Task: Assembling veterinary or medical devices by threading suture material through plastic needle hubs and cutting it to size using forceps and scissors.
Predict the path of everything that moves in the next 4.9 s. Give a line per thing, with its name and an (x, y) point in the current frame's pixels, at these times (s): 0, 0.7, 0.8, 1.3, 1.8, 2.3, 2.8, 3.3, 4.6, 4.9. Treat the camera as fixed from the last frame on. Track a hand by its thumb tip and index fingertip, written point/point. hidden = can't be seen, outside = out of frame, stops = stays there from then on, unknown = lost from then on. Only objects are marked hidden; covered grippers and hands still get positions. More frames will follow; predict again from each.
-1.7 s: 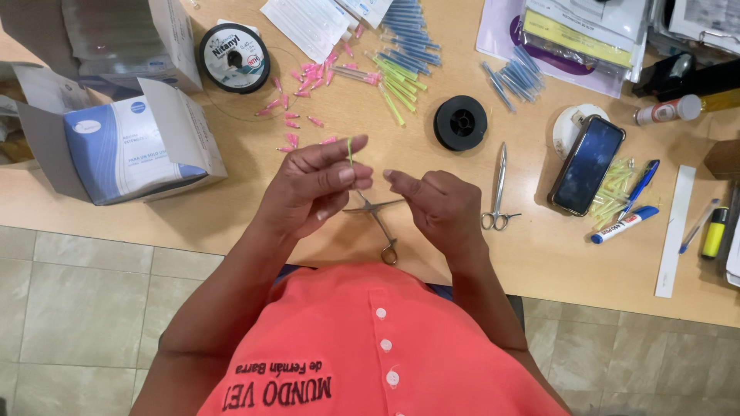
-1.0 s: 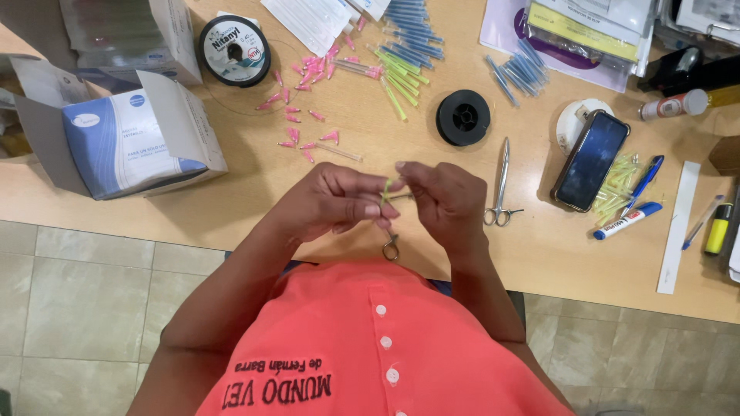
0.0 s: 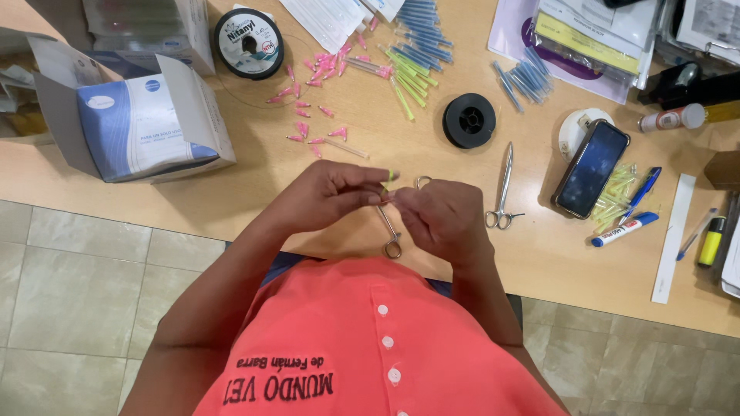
neon green suture thread: (392, 178) (402, 164) (406, 167) (402, 184) (390, 163) (404, 183) (398, 182) (400, 182) (393, 158) (388, 157)
left hand: (377, 200)/(392, 173) (396, 186)/(404, 162) (391, 187)/(402, 177) (393, 206)/(406, 179) (391, 184)/(398, 154) (400, 204)/(410, 178) (394, 203)/(405, 182) (397, 196)/(407, 176) (390, 174)/(397, 166) (388, 168)/(394, 159)
right hand: (399, 199)/(397, 197) (396, 193)/(402, 198) (404, 190)/(407, 196) (418, 174)/(422, 174) (412, 181)/(414, 183) (422, 165)/(426, 168) (407, 176)/(408, 179) (417, 171)/(420, 172) (400, 179)/(399, 183) (403, 176)/(394, 179)

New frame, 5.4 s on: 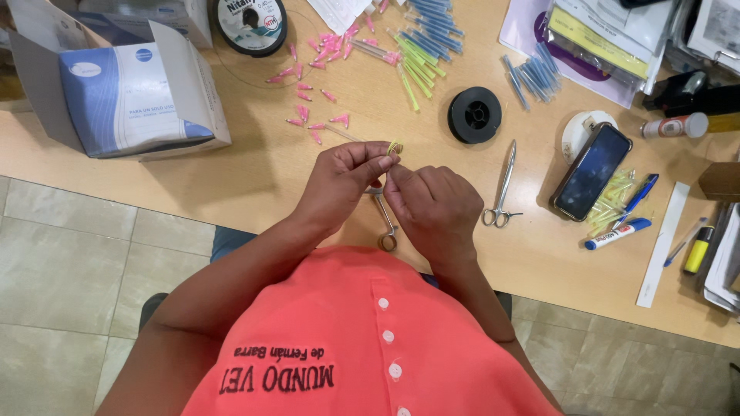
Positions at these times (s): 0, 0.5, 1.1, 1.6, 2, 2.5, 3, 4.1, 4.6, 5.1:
neon green suture thread: (393, 149) (396, 143) (397, 165) (389, 170) (394, 167) (397, 169) (399, 165) hidden (391, 183) (388, 185)
left hand: (391, 161)/(397, 155) (390, 154)/(397, 147) (394, 172)/(401, 174) (381, 170)/(386, 178) (392, 175)/(398, 164) (384, 168)/(392, 165) (393, 169)/(396, 158) (376, 167)/(378, 171) (390, 178)/(394, 170) (379, 176)/(382, 175)
right hand: (401, 173)/(398, 174) (400, 168)/(398, 164) (388, 180)/(395, 144) (390, 166)/(390, 165) (401, 158)/(403, 162) (408, 156)/(409, 164) (416, 155)/(418, 162) (386, 172)/(380, 162) (397, 164)/(393, 167) (391, 169)/(389, 173)

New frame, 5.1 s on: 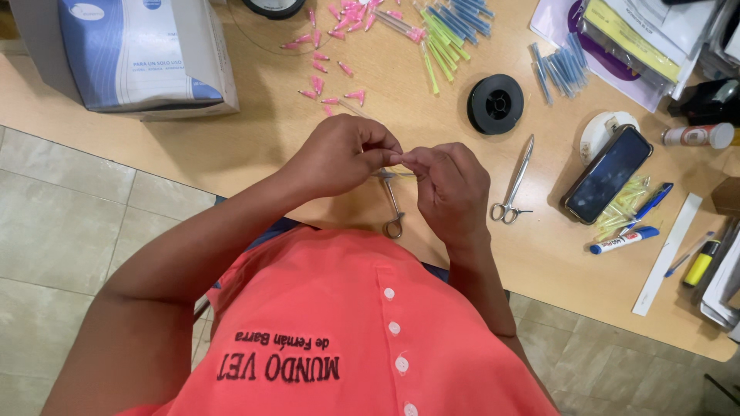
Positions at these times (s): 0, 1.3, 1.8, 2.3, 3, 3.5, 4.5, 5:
neon green suture thread: (405, 170) (412, 164) (415, 152) (412, 156) (399, 158) (391, 159) (431, 167) (423, 166)
clear plastic needle cap: (353, 109) (353, 109) (353, 109) (353, 109) (353, 109) (353, 109) (393, 141) (413, 156)
left hand: (396, 159)/(399, 159) (404, 157)/(411, 158) (404, 150)/(410, 151) (399, 151)/(398, 156) (375, 175)/(382, 173) (384, 150)/(385, 158) (423, 169)/(428, 162) (417, 161)/(420, 169)
right hand: (410, 153)/(408, 156) (418, 152)/(420, 157) (415, 152)/(429, 146) (403, 153)/(405, 120) (387, 180)/(382, 174) (402, 153)/(401, 154) (437, 162)/(440, 162) (432, 165)/(429, 161)

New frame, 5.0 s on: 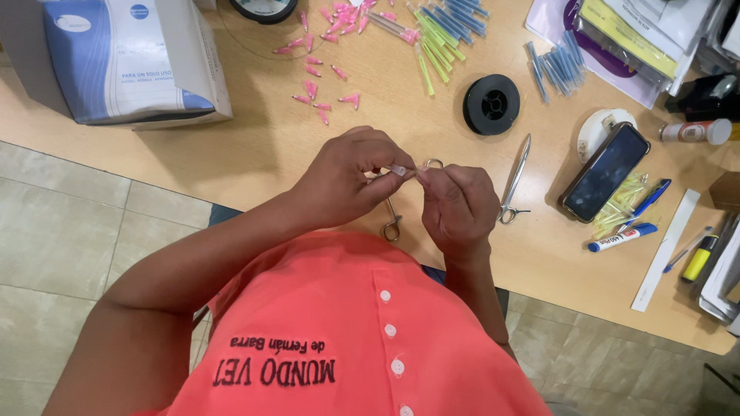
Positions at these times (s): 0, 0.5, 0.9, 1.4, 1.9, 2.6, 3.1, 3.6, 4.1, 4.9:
neon green suture thread: (415, 172) (423, 170) (414, 174) (410, 176) (411, 177) (408, 175) (398, 177) (403, 172) (404, 177) (410, 171)
left hand: (408, 168)/(412, 175) (388, 165)/(411, 155) (388, 174)/(411, 159) (401, 178)/(414, 165) (403, 180)/(402, 180) (397, 170)/(401, 174) (394, 172)/(390, 185) (392, 171)/(407, 167) (397, 177)/(402, 174) (397, 166)/(404, 164)
right hand: (424, 172)/(420, 167) (436, 167)/(430, 165) (425, 172)/(421, 170) (421, 179)/(419, 176) (416, 178)/(414, 178) (409, 176)/(412, 175) (405, 177)/(409, 180) (411, 175)/(413, 168) (415, 178)/(414, 172) (425, 169)/(420, 170)

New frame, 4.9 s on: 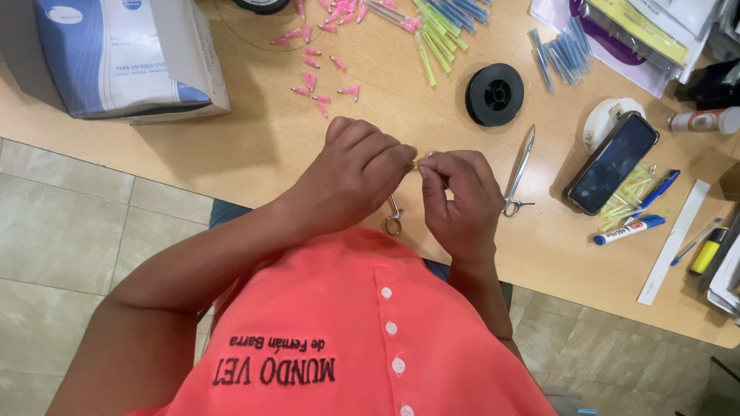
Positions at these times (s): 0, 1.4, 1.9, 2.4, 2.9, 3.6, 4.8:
neon green suture thread: (415, 163) (423, 159) (422, 162) (431, 180) (405, 174) (413, 177) (409, 168)
left hand: (401, 158)/(409, 155) (406, 158)/(429, 139) (411, 161)/(429, 140) (399, 168)/(425, 163) (400, 188)/(406, 178) (406, 173)/(405, 180) (403, 170)/(408, 172)
right hand: (430, 160)/(425, 161) (436, 158)/(432, 161) (424, 168)/(431, 164) (399, 194)/(455, 132) (412, 174)/(412, 161) (403, 190)/(413, 166) (409, 171)/(412, 168)

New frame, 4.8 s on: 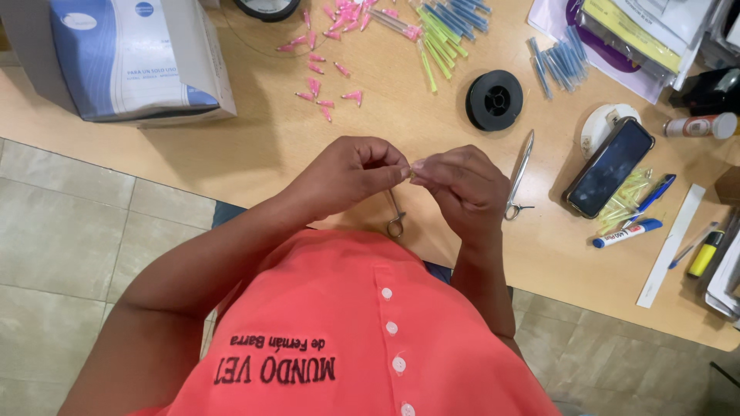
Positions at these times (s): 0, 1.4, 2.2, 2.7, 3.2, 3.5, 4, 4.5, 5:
neon green suture thread: (412, 171) (404, 152) hidden hidden hidden hidden hidden hidden hidden
black spool of green thread: (494, 101) (494, 101) (494, 101) (494, 101) (494, 101) (494, 101) (494, 101) (474, 106) (458, 137)
capped needle with pink hub: (395, 24) (395, 24) (413, 28) (419, 24) (386, 128) (365, 195) (391, 122) (389, 113) (389, 113)
left hand: (406, 173)/(410, 175) (390, 154)/(393, 125) (380, 21)/(384, 31) (384, 20)/(387, 27) (378, 178)/(372, 179) (383, 188)/(377, 192) (373, 121)/(368, 113) (396, 137)/(389, 104) (437, 158)/(439, 91)
right hand: (412, 174)/(415, 171) (402, 154)/(410, 143) (432, 91)/(431, 86) (435, 72)/(438, 67) (392, 157)/(398, 172) (390, 180)/(398, 188) (401, 126)/(416, 109) (466, 121)/(528, 79) (515, 145)/(484, 101)

